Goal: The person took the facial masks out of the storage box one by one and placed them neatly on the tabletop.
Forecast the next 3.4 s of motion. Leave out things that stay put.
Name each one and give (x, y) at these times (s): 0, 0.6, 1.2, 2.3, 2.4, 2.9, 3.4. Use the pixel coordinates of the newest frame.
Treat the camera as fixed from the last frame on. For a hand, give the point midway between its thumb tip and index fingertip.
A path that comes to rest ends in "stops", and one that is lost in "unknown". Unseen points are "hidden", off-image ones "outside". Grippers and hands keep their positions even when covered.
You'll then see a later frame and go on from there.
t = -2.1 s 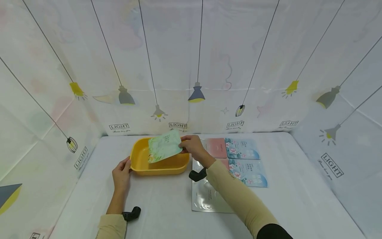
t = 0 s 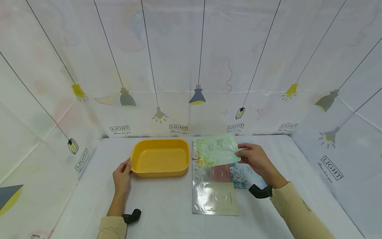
light green floral facial mask packet: (217, 151) (239, 167) (252, 190) (256, 203) stops
right hand: (239, 148) (260, 164) (273, 187) (277, 204) (277, 205) (277, 200) (270, 171)

